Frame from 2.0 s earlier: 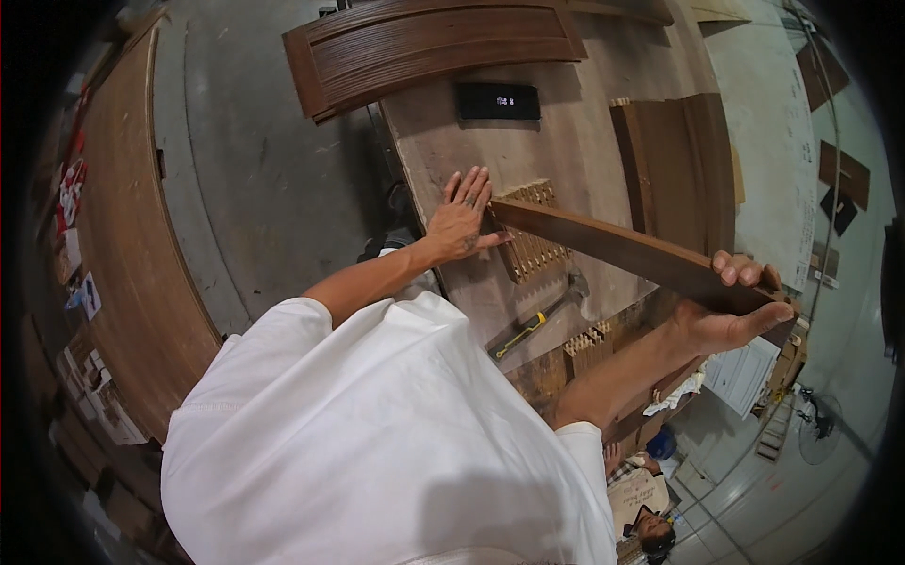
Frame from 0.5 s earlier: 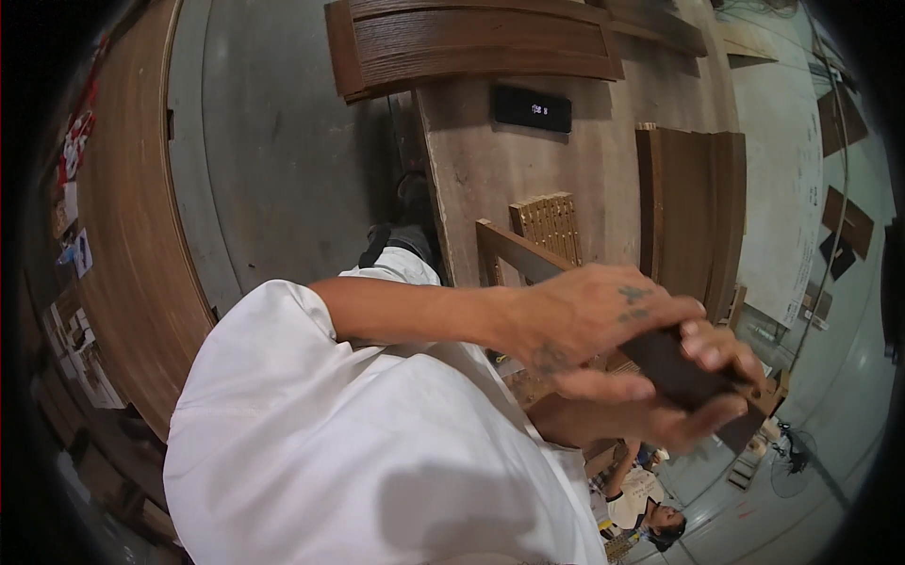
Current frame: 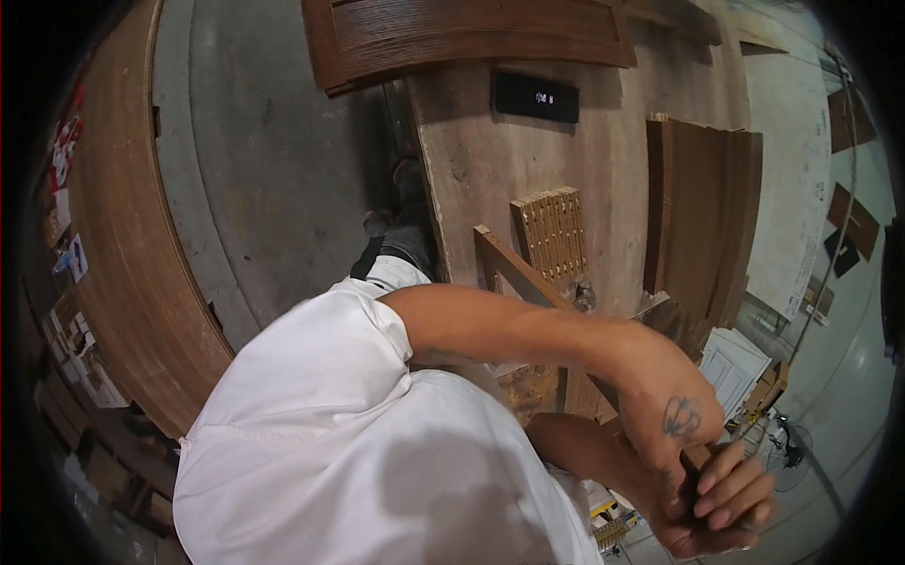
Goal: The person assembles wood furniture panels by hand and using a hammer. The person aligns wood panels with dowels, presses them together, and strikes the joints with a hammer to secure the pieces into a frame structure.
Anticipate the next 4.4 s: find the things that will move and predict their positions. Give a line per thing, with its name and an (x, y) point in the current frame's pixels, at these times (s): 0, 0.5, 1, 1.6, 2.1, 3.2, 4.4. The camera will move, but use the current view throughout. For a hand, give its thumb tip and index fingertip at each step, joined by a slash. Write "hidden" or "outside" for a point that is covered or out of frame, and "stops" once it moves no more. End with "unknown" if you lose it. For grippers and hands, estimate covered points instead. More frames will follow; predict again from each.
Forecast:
long wooden frame stile with dowels: (544, 294) (539, 275) (548, 258) (697, 417) (741, 371) (711, 413) (712, 410)
long wooden frame stile with dowels: (656, 205) (656, 205) (656, 205) (656, 205) (656, 205) (656, 205) (630, 201)
hammer with yellow and black handle: (581, 298) (581, 298) (581, 298) (581, 298) (550, 335) hidden (558, 336)
left hand: (657, 483)/(645, 444) (641, 378)/(709, 431) (668, 459)/(691, 461) (668, 466)/(702, 426) (788, 405)/(787, 316) (724, 513)/(766, 369) (704, 520)/(748, 391)
right hand: (733, 552)/(770, 511) (720, 554)/(735, 530) (731, 503)/(770, 444) (704, 438)/(720, 391) (586, 314)/(589, 312) (579, 257)/(573, 252) (622, 280)/(634, 287)

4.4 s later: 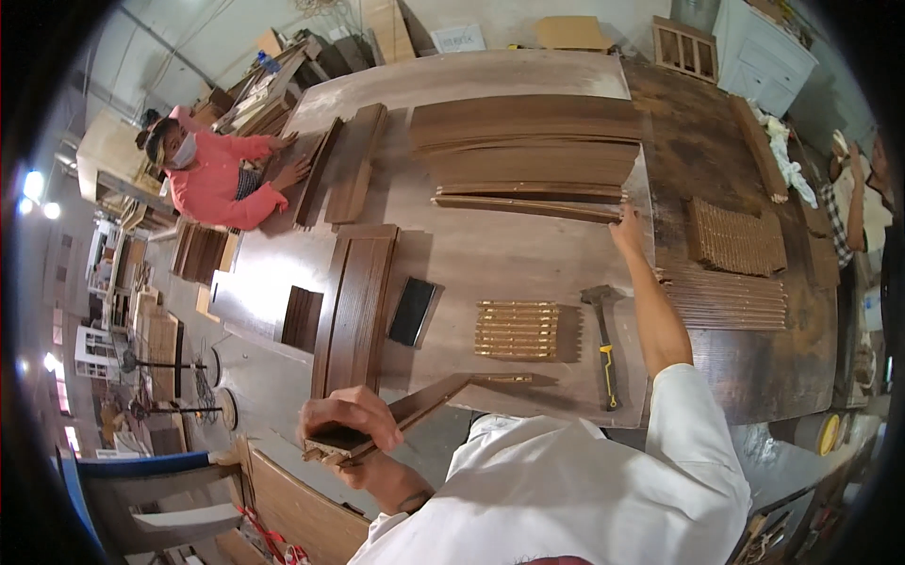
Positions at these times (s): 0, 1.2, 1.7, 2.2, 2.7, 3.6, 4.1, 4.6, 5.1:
long wooden frame stile with dowels: (407, 410) (359, 450) (377, 439) (357, 440) (365, 443) (385, 427) (373, 445) (369, 448) (386, 427)
long wooden frame stile with dowels: (530, 208) (604, 245) (601, 252) (600, 244) (574, 221) (532, 211) stops
wide flat brown wooden panel: (526, 116) (526, 116) (526, 116) (526, 116) (526, 116) (526, 116) (521, 117) (633, 93) (725, 287)
left hand: (353, 492)/(351, 415) (362, 496)/(352, 396) (368, 509)/(359, 417) (373, 488)/(361, 403) (382, 487)/(366, 406) (371, 475)/(360, 394) (372, 481)/(360, 405) (365, 475)/(359, 408) (344, 441)/(370, 373)
right hand: (609, 222)/(620, 205) (709, 176)/(702, 164) (698, 235)/(702, 252) (697, 229)/(698, 242) (662, 223)/(656, 223) (598, 183)/(608, 175) (564, 140)/(562, 119) (653, 204)/(652, 199) (679, 310)/(684, 298)

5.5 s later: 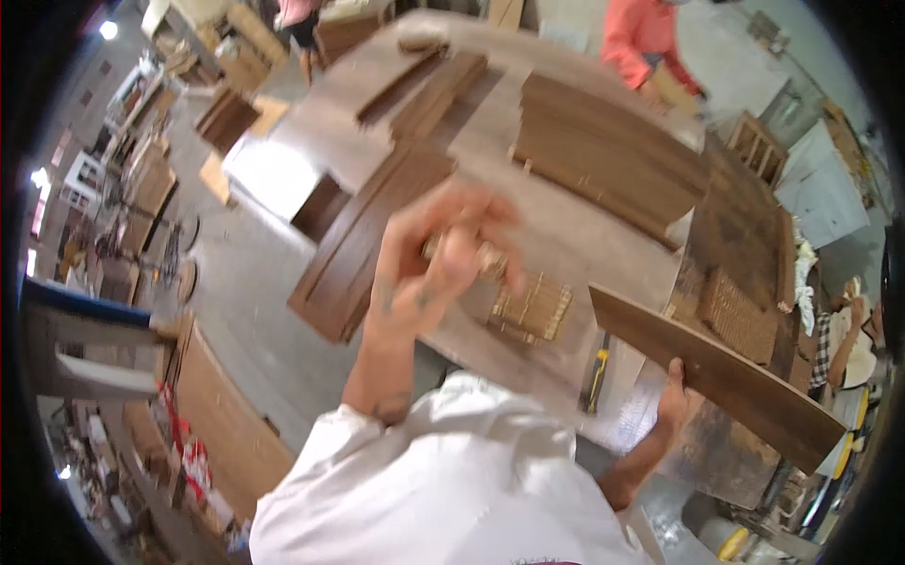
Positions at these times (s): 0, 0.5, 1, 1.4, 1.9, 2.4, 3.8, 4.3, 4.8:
long wooden frame stile with dowels: (478, 260) (493, 284) (481, 294) (489, 282) (485, 273) (489, 278) (454, 275) (451, 288) (437, 269)
wide flat brown wooden panel: (714, 374) (645, 345) (632, 309) (596, 334) (573, 304) (573, 321) (552, 322) (565, 322) (553, 306)
left hand: (479, 250)/(503, 220) (454, 253)/(502, 220) (468, 246)/(511, 217) (441, 242)/(501, 206) (414, 226)/(515, 201) (374, 272)/(498, 217) (534, 291)/(494, 229) (527, 277)/(484, 228) (509, 247)/(472, 219)
right hand: (673, 361)/(693, 348) (580, 350)/(588, 340) (545, 332)/(548, 325) (533, 341)/(528, 324) (523, 338)/(521, 321) (511, 341)/(519, 330) (513, 338)/(508, 320) (511, 338)/(509, 325) (523, 338)/(525, 333)

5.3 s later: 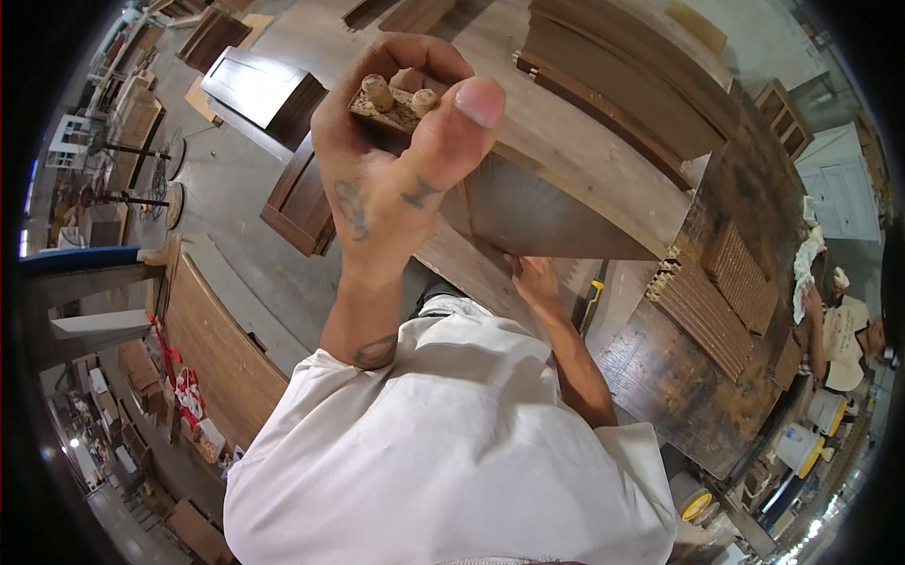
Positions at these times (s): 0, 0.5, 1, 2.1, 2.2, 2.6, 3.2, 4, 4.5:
long wooden frame stile with dowels: (396, 124) (398, 130) (396, 161) (450, 150) (445, 142) (472, 139) (476, 158) (408, 134) (319, 150)
wide flat brown wooden panel: (544, 215) (546, 231) (555, 230) (546, 211) (538, 212) (562, 212) (546, 232) (498, 221) (438, 208)
hammer with yellow and black handle: (595, 290) (595, 290) hidden (604, 281) (619, 286) (824, 248) hidden (740, 245) (595, 307)
left hand: (474, 90)/(460, 64) (477, 124)/(459, 83) (491, 167)/(450, 122) (505, 185)/(489, 104) (508, 194)/(495, 121) (526, 190)/(510, 126) (518, 213)/(503, 155) (466, 175)/(453, 104) (372, 192)/(349, 115)
right hand: (512, 261)/(514, 257) (506, 256)/(515, 220) (512, 301)/(539, 200) (600, 260)/(605, 262) (622, 260)/(619, 263) (790, 267)/(798, 218) (735, 181)/(754, 107) (716, 238)/(723, 246) (600, 278)/(611, 269)

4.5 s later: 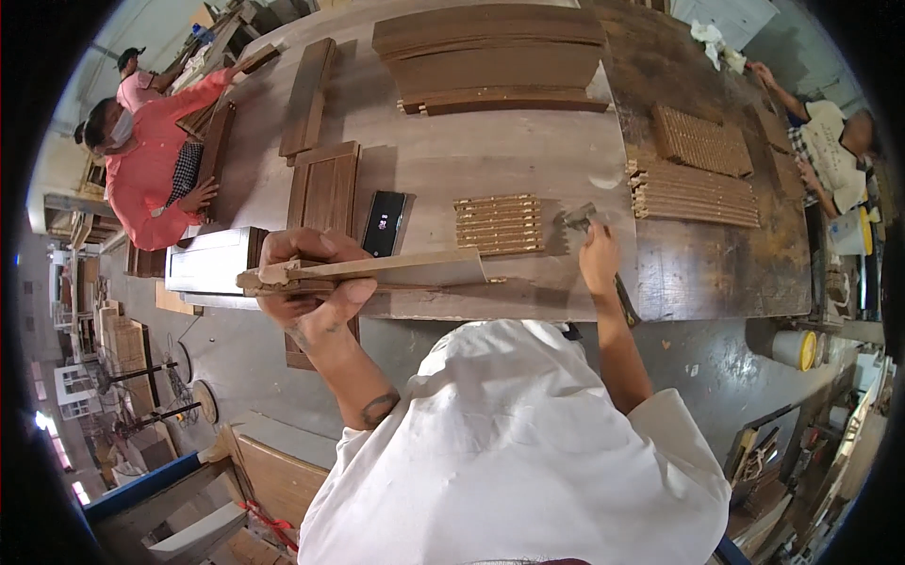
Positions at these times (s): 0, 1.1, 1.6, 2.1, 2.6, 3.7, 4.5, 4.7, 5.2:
long wooden frame stile with dowels: (304, 282) (284, 278) (304, 279) (306, 262) (303, 249) (350, 269) (349, 274) (350, 276) (288, 269)
long wooden frame stile with dowels: (512, 106) (520, 106) (527, 107) (617, 115) (664, 190) (611, 216) (556, 230) (545, 239) (503, 248)
wide flat brown wooden panel: (417, 268) (401, 264) (401, 299) (403, 282) (406, 263) (418, 234) (404, 247) (400, 253) (384, 275)
left hand: (362, 288)/(308, 244) (303, 246)/(293, 224) (341, 235)/(320, 224) (338, 212)/(319, 212) (335, 191)/(319, 192) (294, 164)/(297, 171) (298, 183)/(294, 183) (303, 192)/(295, 186) (313, 217)/(293, 213)
right hand: (589, 232)/(593, 217) (599, 117)/(605, 98) (624, 114)/(632, 107) (646, 48)/(642, 52) (817, 154)/(775, 123) (741, 133)/(705, 132) (623, 182)/(565, 170) (584, 207)/(525, 192) (430, 261)/(487, 182)

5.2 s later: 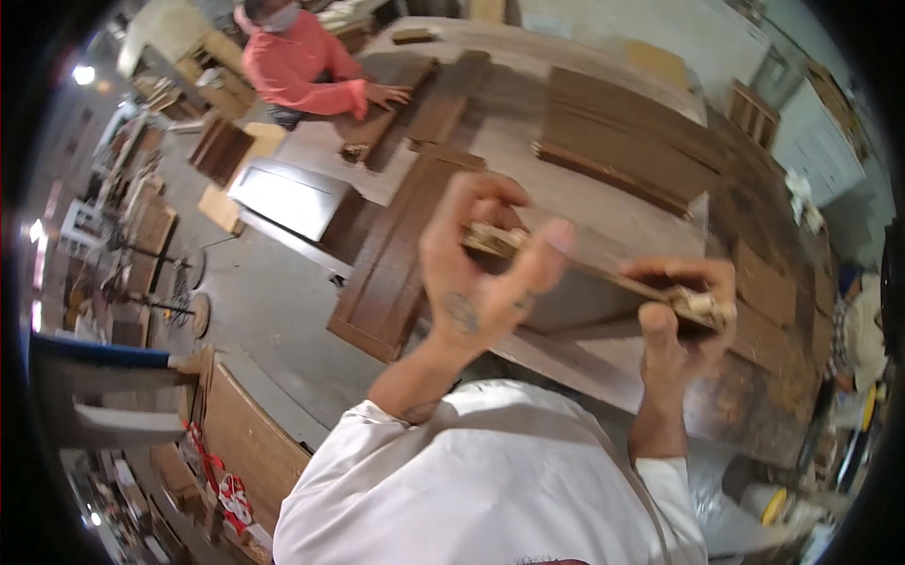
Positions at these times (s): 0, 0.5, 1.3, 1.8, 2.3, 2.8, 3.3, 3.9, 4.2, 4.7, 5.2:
long wooden frame stile with dowels: (491, 251) (501, 259) (539, 230) (547, 220) (516, 255) (521, 253) (530, 222) (505, 220) (488, 280) (505, 210) (516, 263)
long wooden frame stile with dowels: (665, 318) (666, 318) (668, 341) (665, 328) (666, 336) (669, 331) (660, 325) (650, 331) (657, 347) (651, 323) (681, 344)
wide flat brown wooden panel: (587, 299) (586, 304) (600, 302) (618, 289) (616, 293) (628, 294) (604, 304) (597, 324) (593, 297) (597, 300) (621, 303)
hammer with yellow and black handle: (663, 363) (663, 363) (663, 363) (663, 363) (663, 363) (650, 387) (646, 343) (660, 345) (713, 346) (810, 348) (858, 418)
left hand: (554, 224)/(516, 207) (563, 234)/(527, 211) (650, 355)/(613, 225) (673, 362)/(627, 208) (667, 360)/(622, 214) (669, 350)/(638, 216) (644, 351)/(594, 225) (641, 349)/(594, 243) (647, 351)/(642, 279) (636, 326)/(628, 263) (659, 347)/(662, 280)
right hand: (638, 306)/(676, 268) (664, 314)/(674, 252) (610, 328)/(644, 300) (586, 341)/(613, 292) (611, 339)/(624, 284) (660, 342)/(677, 329) (640, 336)/(650, 325) (655, 318)/(660, 313) (723, 320)/(714, 330) (803, 354)/(817, 330) (827, 364)/(846, 323)

